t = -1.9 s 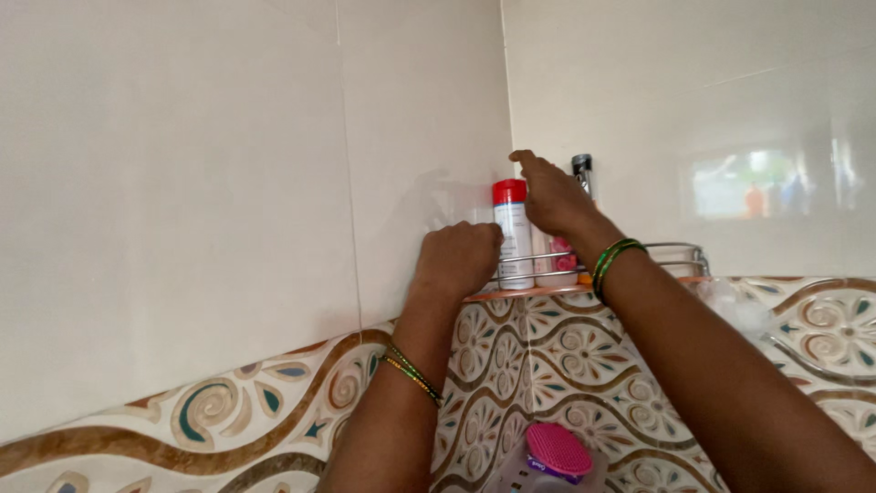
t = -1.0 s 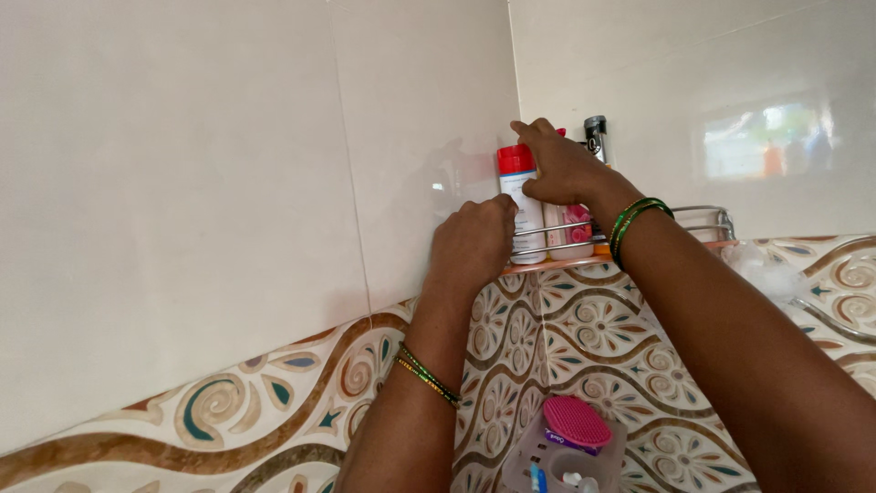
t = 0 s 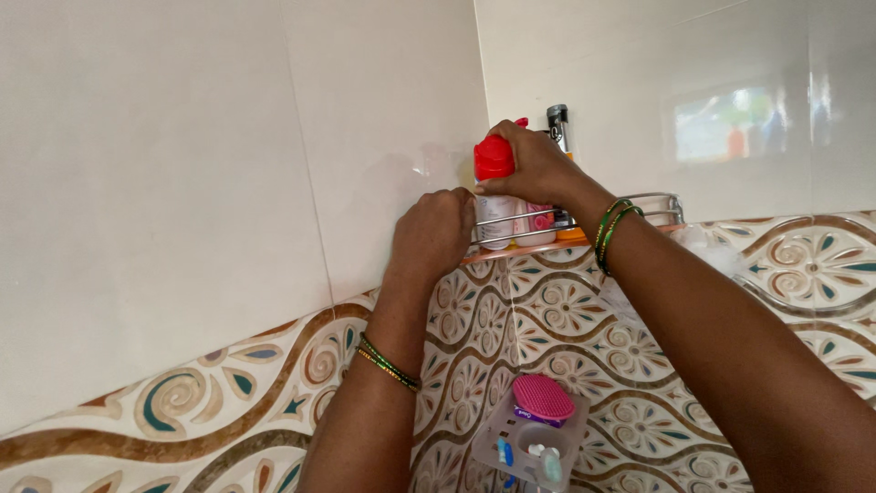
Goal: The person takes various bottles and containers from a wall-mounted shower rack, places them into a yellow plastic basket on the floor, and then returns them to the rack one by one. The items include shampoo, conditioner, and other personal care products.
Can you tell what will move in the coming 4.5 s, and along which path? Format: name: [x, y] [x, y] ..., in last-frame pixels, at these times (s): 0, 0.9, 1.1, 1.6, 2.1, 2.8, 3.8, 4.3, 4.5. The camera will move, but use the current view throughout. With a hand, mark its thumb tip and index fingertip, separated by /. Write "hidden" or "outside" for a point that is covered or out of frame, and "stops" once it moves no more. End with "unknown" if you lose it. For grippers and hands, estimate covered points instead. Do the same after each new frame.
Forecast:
white bottle with red cap: [494, 193] [652, 130] [723, 126] outside outside hidden hidden hidden hidden
left hand: [469, 201]/[465, 209] [522, 235]/[487, 186] [563, 250]/[511, 185] [661, 357]/[598, 251] outside unknown
right hand: [479, 192]/[492, 144] [605, 133]/[645, 67] [644, 130]/[690, 58] [798, 181]/[829, 100] [873, 473]/[866, 317] unknown

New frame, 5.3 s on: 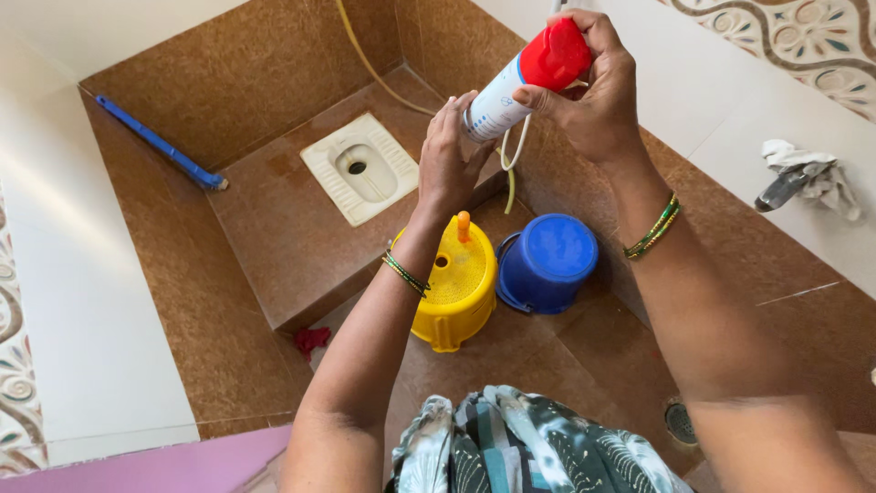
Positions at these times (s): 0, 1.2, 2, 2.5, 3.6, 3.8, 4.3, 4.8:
white bottle with red cap: [521, 82] [462, 191] [451, 246] [453, 262] [456, 268] [456, 267] [455, 262] [461, 250]
left hand: [494, 144]/[470, 95] [441, 219]/[423, 188] [430, 255]/[426, 244] [441, 270]/[435, 259] [443, 273]/[436, 261] [442, 272]/[436, 261] [443, 272]/[436, 260] [445, 263]/[439, 249]
right hand: [513, 95]/[554, 30] [441, 192]/[453, 157] [428, 239]/[429, 214] [431, 255]/[429, 235] [434, 261]/[431, 243] [434, 260]/[432, 242] [435, 258]/[434, 238] [443, 246]/[445, 231]

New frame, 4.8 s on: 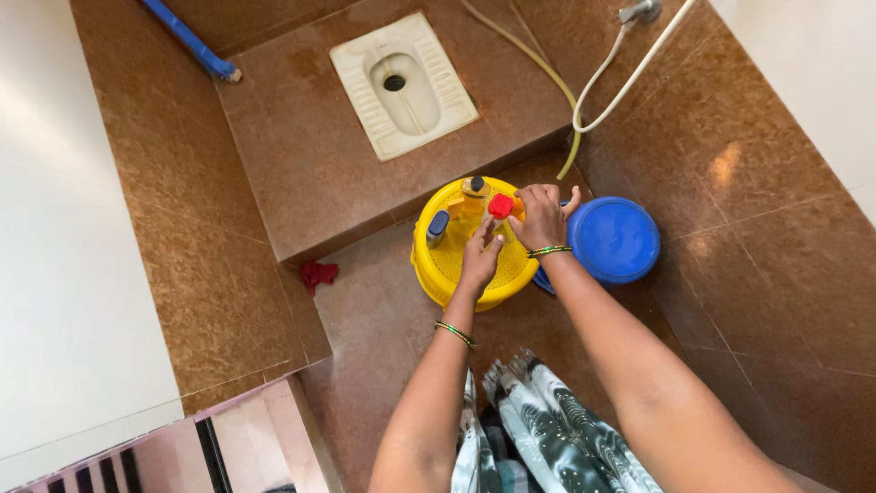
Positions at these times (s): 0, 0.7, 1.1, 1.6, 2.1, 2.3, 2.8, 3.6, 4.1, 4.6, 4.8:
left hand: [501, 238]/[492, 216] outside unknown
right hand: [509, 218]/[516, 199] [769, 189]/[792, 183] outside unknown

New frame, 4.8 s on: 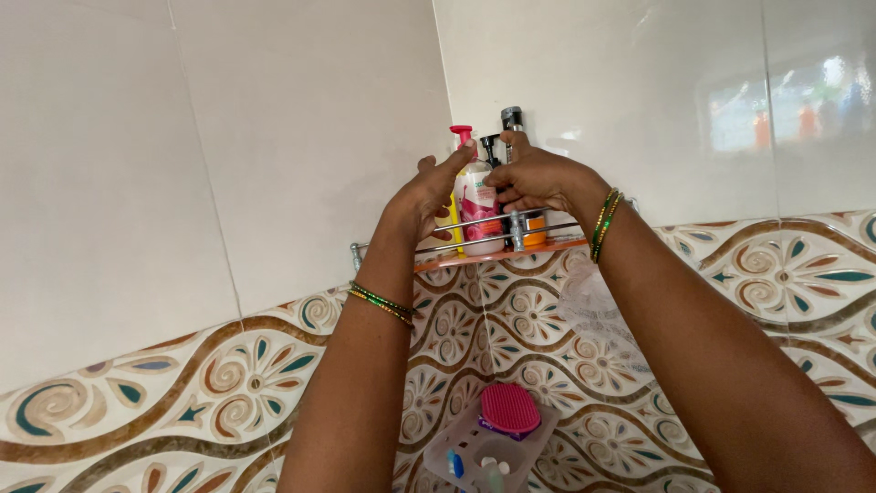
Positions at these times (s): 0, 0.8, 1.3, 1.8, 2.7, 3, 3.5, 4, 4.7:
clear pump bottle with pink pump: [476, 197] [476, 200] [474, 189] [460, 179] [463, 144] [452, 239] [409, 422] outside hidden
left hand: [474, 144]/[430, 163] [464, 162]/[458, 183] [478, 191]/[465, 206] [462, 190]/[442, 179] [460, 181]/[420, 106] [455, 281]/[407, 204] outside/[367, 393] outside unknown
right hand: [487, 182]/[506, 138] [482, 182]/[501, 146] [473, 212]/[472, 184] [461, 205]/[467, 156] [454, 193]/[490, 75] [444, 293]/[478, 174] outside/[441, 347] outside unknown

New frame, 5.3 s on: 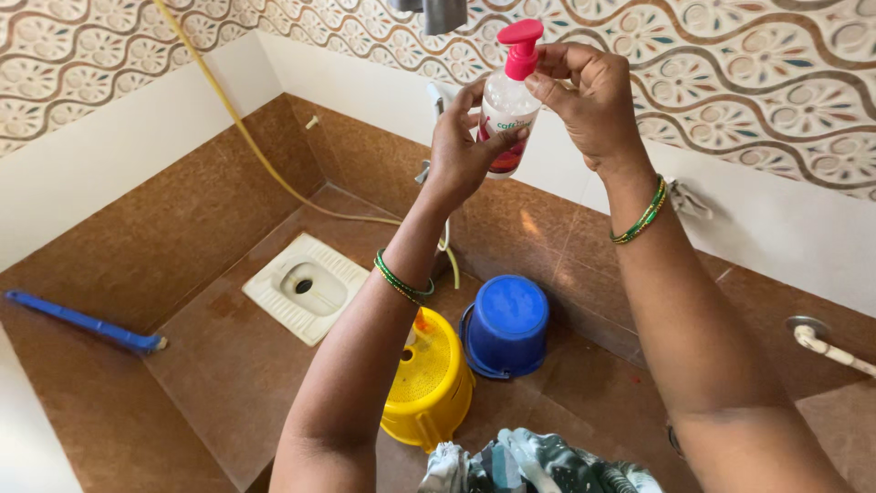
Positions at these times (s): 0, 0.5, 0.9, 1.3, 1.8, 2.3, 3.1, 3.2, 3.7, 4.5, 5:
clear pump bottle with pink pump: [509, 111] [409, 174] [366, 237] [350, 285] [346, 328] [354, 351] [370, 371] [370, 372] [372, 376] [368, 375] [355, 373]
left hand: [527, 133]/[495, 81] [430, 194]/[393, 153] [384, 256]/[353, 222] [368, 300]/[342, 273] [363, 343]/[337, 320] [370, 365]/[348, 364] [391, 388]/[382, 380] [391, 389]/[381, 382] [391, 393]/[381, 385] [390, 391]/[380, 384] [372, 393]/[366, 384]
right hand: [528, 83]/[526, 60] [415, 157]/[413, 135] [367, 229]/[365, 209] [351, 282]/[349, 265] [347, 328]/[350, 314] [352, 351]/[354, 338] [369, 372]/[367, 361] [370, 374]/[367, 363] [373, 380]/[369, 369] [374, 378]/[371, 366] [368, 366]/[368, 355]

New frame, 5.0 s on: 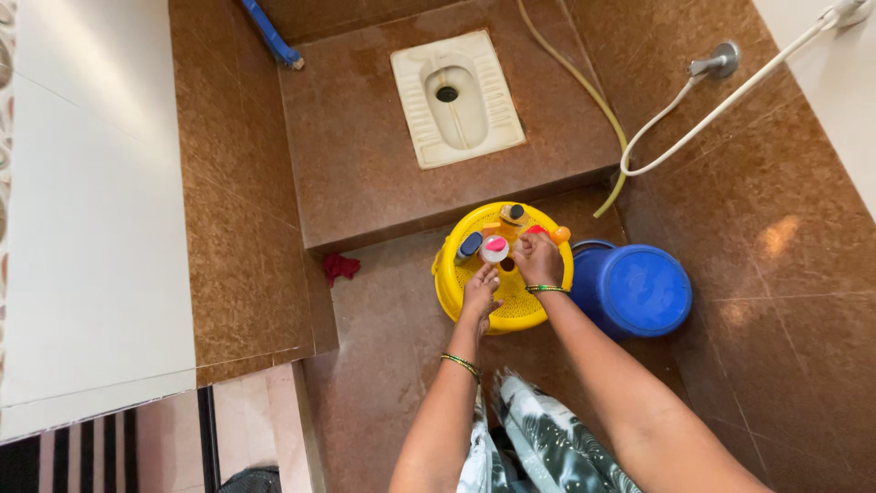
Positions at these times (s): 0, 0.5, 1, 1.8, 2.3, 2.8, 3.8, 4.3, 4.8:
left hand: [497, 279]/[490, 264] [515, 240]/[517, 226] [715, 156]/[728, 131] unknown
right hand: [514, 251]/[521, 240] [559, 214]/[569, 202] [847, 131]/[870, 113] unknown

